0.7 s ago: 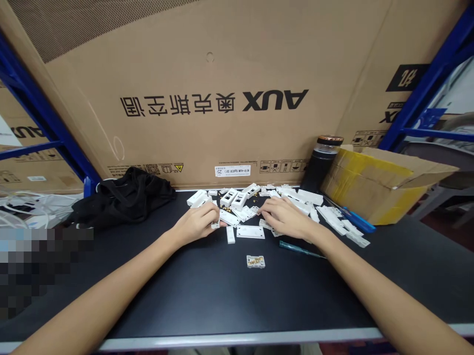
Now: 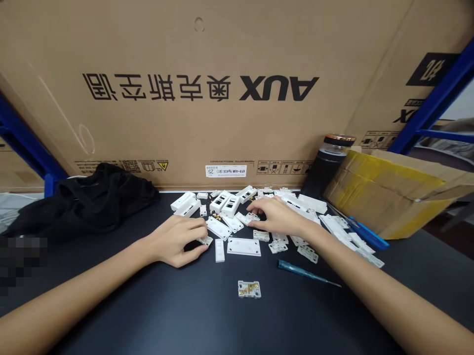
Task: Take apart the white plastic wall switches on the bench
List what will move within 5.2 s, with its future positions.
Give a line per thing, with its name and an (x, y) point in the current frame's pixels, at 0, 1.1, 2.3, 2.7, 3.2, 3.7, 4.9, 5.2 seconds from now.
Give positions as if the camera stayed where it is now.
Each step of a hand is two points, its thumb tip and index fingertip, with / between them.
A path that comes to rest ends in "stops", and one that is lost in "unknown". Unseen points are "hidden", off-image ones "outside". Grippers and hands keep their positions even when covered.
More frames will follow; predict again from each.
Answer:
small white plastic switch housing half: (252, 217) (260, 254) (250, 262) (248, 262) (247, 261) (247, 262) (253, 267) (251, 268)
left hand: (204, 245)/(201, 242) (231, 259)/(218, 265) (247, 269)/(244, 257) (247, 270)/(243, 257) (246, 270)/(240, 258) (245, 269)/(237, 259) (244, 271)/(246, 253) (242, 292)/(243, 262)
right hand: (250, 223)/(247, 213) (270, 261)/(250, 240) (257, 260)/(256, 268) (256, 259)/(257, 267) (255, 255)/(259, 264) (259, 258)/(260, 265) (247, 264)/(252, 260) (254, 279)/(256, 261)

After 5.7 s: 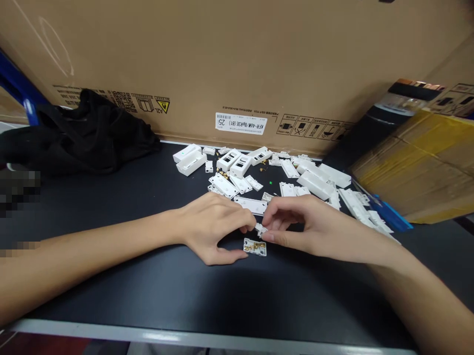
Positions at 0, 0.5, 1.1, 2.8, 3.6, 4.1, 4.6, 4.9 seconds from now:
small white plastic switch housing half: (261, 229) (255, 240) (255, 240) (257, 225) stops
metal tweezers: hidden hidden hidden hidden hidden hidden (393, 172) (333, 183)
left hand: (243, 251)/(247, 233) (246, 251)/(246, 235) (247, 252)/(249, 236) (244, 219)/(253, 224) (248, 216)/(243, 219) (248, 219)/(244, 221) (248, 218)/(244, 221) (249, 219)/(249, 218)
right hand: (262, 240)/(267, 234) (258, 246)/(260, 245) (256, 243)/(260, 244) (383, 207)/(375, 207) (367, 202)/(358, 200) unknown

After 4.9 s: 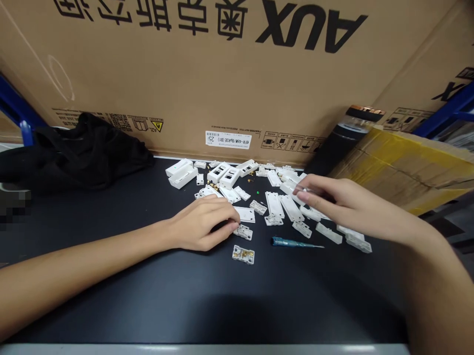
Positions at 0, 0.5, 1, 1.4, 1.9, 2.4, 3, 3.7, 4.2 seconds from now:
metal tweezers: (305, 190) (269, 221) (281, 212) (302, 210) (294, 223) (285, 226) (280, 227) (293, 216) (290, 200)
left hand: (235, 226)/(236, 225) (237, 223)/(236, 220) (235, 221)/(235, 225) (235, 239)/(240, 220) (233, 265)/(233, 238) (233, 262)/(232, 244) (233, 260)/(234, 246) (233, 259)/(235, 245) (236, 251)/(237, 237)
right hand: (298, 195)/(305, 203) (261, 228)/(251, 218) (253, 224)/(249, 215) (263, 222)/(269, 216) (272, 241)/(265, 236) (268, 247)/(259, 243) (266, 249)/(251, 243) (275, 236)/(267, 235) (277, 213)/(274, 212)

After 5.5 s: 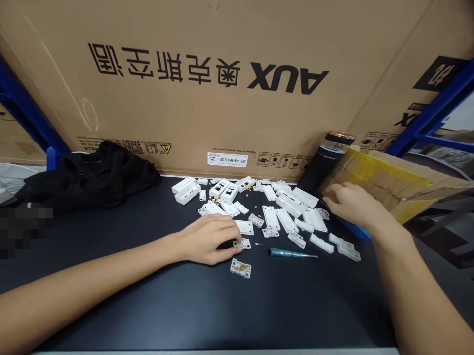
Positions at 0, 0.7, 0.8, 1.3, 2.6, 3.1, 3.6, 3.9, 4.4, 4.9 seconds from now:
right hand: (322, 196)/(320, 196) (265, 238)/(262, 244) (265, 238)/(262, 243) (263, 238)/(258, 240) (247, 231)/(243, 229) (244, 238)/(239, 238) (247, 241)/(241, 244) (247, 241)/(242, 245) (247, 240)/(245, 246) (247, 240)/(246, 247)

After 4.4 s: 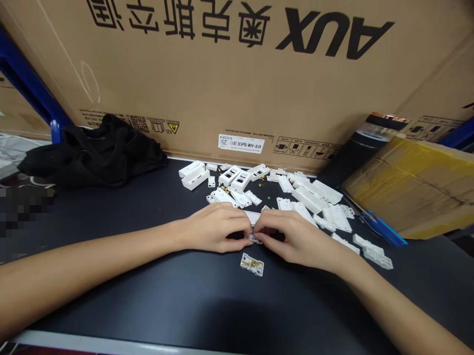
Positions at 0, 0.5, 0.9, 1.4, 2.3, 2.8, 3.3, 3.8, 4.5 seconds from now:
left hand: (250, 242)/(246, 237) (251, 242)/(246, 238) (251, 242)/(244, 238) (249, 243)/(242, 238) (251, 243)/(236, 233) stops
right hand: (261, 235)/(258, 241) (261, 235)/(259, 242) (262, 238)/(262, 246) (261, 235)/(256, 244) (262, 235)/(263, 238) (265, 236)/(272, 238) (261, 234)/(264, 240) (261, 235)/(265, 237) (261, 237)/(252, 244)

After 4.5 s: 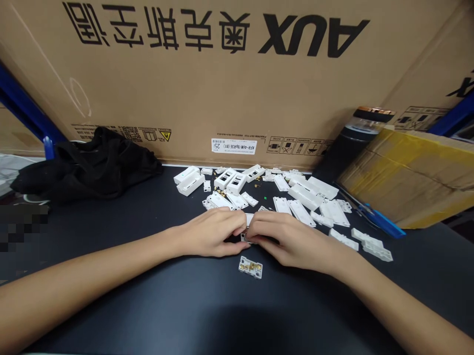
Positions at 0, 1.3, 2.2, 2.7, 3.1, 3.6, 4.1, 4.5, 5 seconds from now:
left hand: (247, 245)/(231, 236) (248, 244)/(232, 236) (246, 243)/(231, 236) (247, 244)/(233, 235) (246, 243)/(231, 235) (245, 245)/(235, 236) (244, 248)/(239, 241) (243, 248)/(240, 240) (240, 255)/(244, 238)
right hand: (258, 238)/(249, 247) (258, 236)/(259, 242) (253, 236)/(251, 231) (258, 238)/(254, 228) (259, 237)/(254, 230) (253, 241)/(249, 227) (255, 228)/(260, 233) (252, 248)/(260, 241) (253, 249)/(261, 242)

